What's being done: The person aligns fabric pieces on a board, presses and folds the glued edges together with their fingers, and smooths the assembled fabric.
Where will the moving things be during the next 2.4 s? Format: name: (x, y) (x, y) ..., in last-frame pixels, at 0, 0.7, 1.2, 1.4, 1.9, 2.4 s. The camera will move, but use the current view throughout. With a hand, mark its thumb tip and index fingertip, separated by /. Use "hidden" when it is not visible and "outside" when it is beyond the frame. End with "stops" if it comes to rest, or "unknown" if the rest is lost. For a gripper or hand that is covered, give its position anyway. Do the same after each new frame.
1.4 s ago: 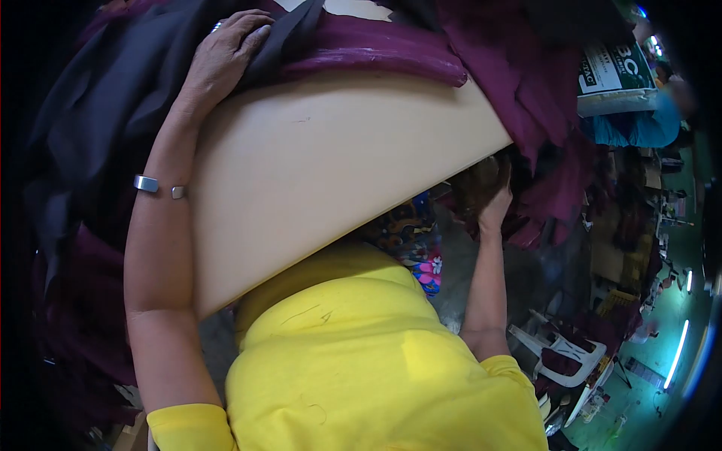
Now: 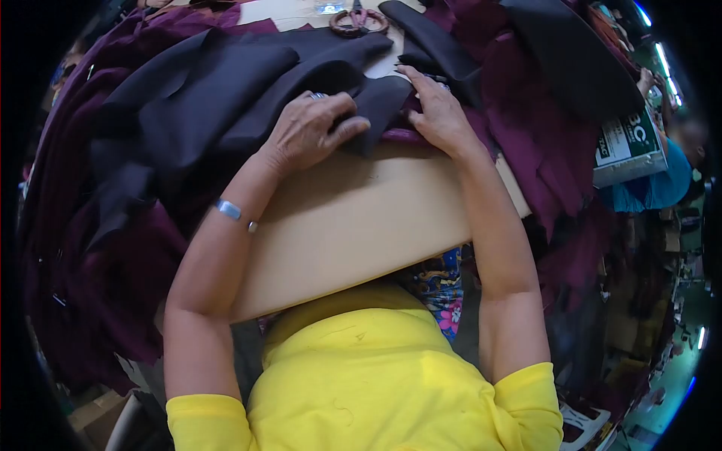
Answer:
maroon fabric piece with dark gray lining: (276, 96) (267, 91) (235, 114) (229, 133) (48, 271) (223, 137)
left hand: (358, 121)/(347, 112) (316, 108)/(316, 78) (368, 105)/(355, 86) (201, 122)/(215, 101) unknown
right hand: (402, 107)/(403, 67) (423, 88)/(434, 50) (452, 91)/(456, 58) (436, 64)/(433, 24) (138, 246)/(89, 146) (396, 130)/(408, 77)

